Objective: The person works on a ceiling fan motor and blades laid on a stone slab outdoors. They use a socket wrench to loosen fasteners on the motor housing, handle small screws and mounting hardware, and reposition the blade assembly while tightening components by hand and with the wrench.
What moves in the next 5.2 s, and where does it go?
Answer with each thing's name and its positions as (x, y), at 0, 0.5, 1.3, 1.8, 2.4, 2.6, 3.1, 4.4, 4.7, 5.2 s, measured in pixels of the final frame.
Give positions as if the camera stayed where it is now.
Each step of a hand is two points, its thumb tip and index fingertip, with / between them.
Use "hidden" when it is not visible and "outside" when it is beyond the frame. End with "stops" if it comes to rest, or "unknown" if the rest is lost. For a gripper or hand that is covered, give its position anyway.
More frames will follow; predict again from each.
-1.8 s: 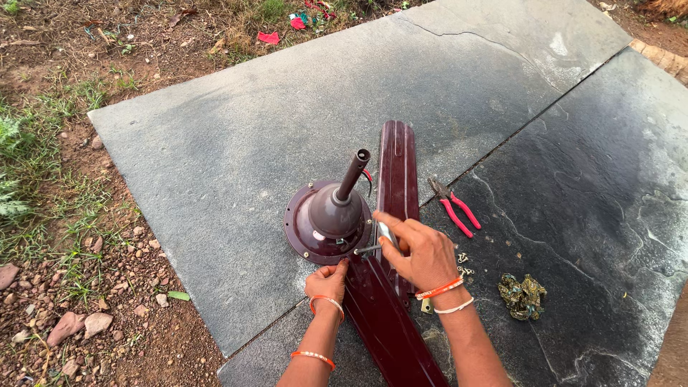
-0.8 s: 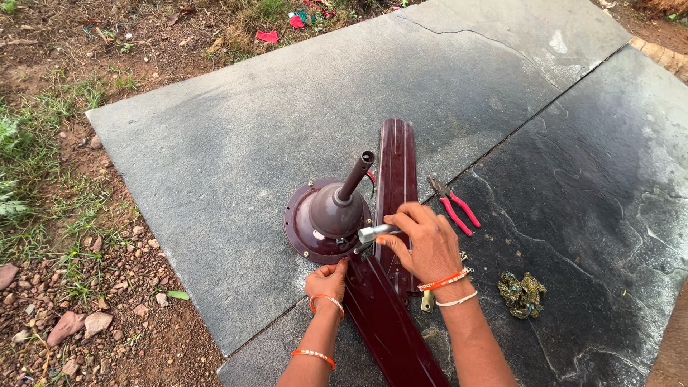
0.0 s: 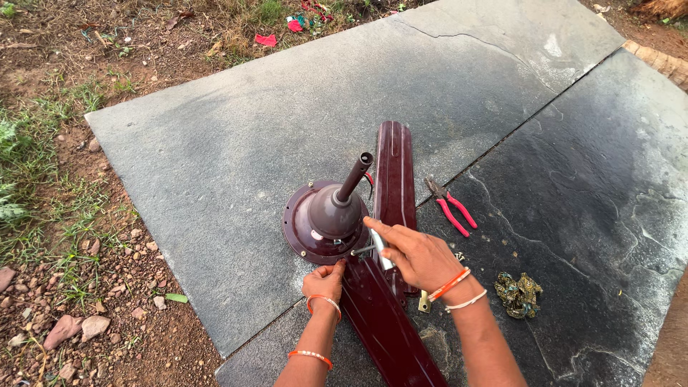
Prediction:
silver T-shaped socket wrench: (378, 245) (367, 252) (383, 236) (377, 245) (374, 252) (367, 245) (363, 240) (387, 245) (391, 242) (441, 226)
right hand: (386, 250)/(367, 216) (370, 261)/(364, 224) (375, 232)/(394, 236) (378, 246)/(356, 230) (387, 263)/(355, 243) (371, 260)/(362, 231) (363, 246)/(371, 226) (380, 241)/(390, 215) (390, 251)/(396, 208) (445, 238)/(443, 212)

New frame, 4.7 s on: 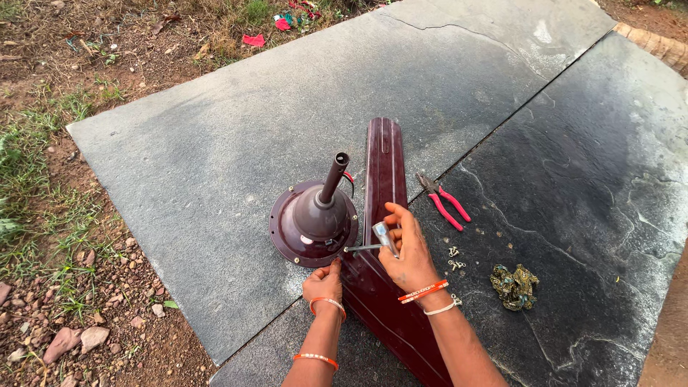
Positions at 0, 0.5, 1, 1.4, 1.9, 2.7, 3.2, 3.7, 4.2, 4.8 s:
silver T-shaped socket wrench: (383, 241) (433, 222) (427, 215) (419, 215) stops
maroon fan blade: (397, 325) (399, 324) (390, 326) (382, 325) (380, 328) (384, 328) (390, 324) (409, 327) (413, 328) (400, 322)
small metal washer: hidden hidden hidden hidden hidden (449, 263) (407, 255) (338, 261) (337, 261) (332, 261)
left hand: (337, 253)/(337, 266) (336, 255)/(336, 266) (332, 259)/(332, 271) (328, 262)/(329, 272) (326, 263)/(326, 273) (326, 258)/(326, 269) (332, 257)/(336, 262) (346, 264)/(347, 260) (349, 265)/(350, 262) (346, 264)/(344, 262)
right hand: (384, 249)/(388, 205) (440, 233)/(437, 207) (429, 230)/(423, 212) (416, 230)/(408, 216) (418, 236)/(409, 215) (444, 256)/(446, 253) (403, 251)/(406, 247) (338, 256)/(341, 252) (338, 259)/(339, 256) (417, 248)/(419, 244)

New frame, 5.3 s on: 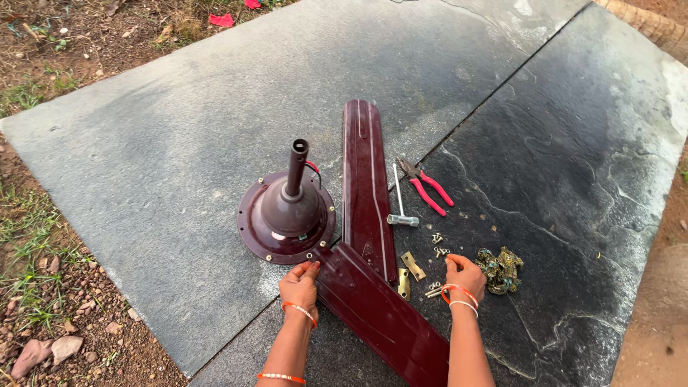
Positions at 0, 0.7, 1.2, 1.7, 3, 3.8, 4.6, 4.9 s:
maroon fan blade: (376, 314) (375, 315) (391, 318) (403, 318) stops
small brass screw: hidden (436, 251) (325, 257) stops
left hand: (320, 255)/(317, 254) (318, 257)/(316, 255) (325, 255)/(324, 253) (331, 255)/(333, 254) stops
right hand: (446, 252)/(449, 249) (431, 249)/(437, 245) (328, 259)/(328, 249) (324, 257)/(322, 248) stops

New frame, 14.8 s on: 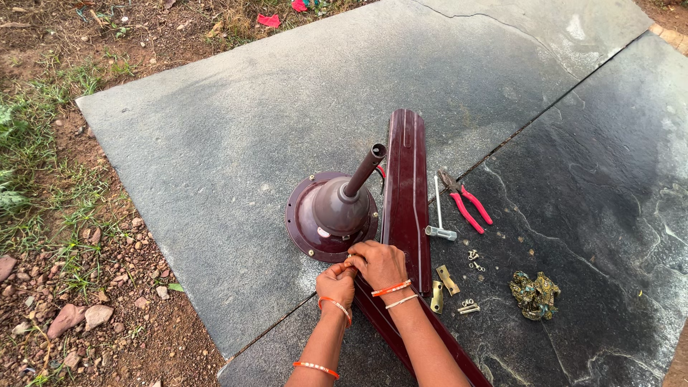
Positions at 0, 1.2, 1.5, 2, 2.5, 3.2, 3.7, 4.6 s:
left hand: (355, 260)/(357, 258) (358, 257)/(359, 254) (342, 265)/(342, 268) (349, 260)/(349, 252) (352, 258)/(350, 249) (344, 259)/(337, 266) (356, 257)/(358, 260) (355, 254)/(358, 260)
right hand: (346, 258)/(350, 249) (350, 257)/(349, 247) (354, 258)/(352, 249) stops

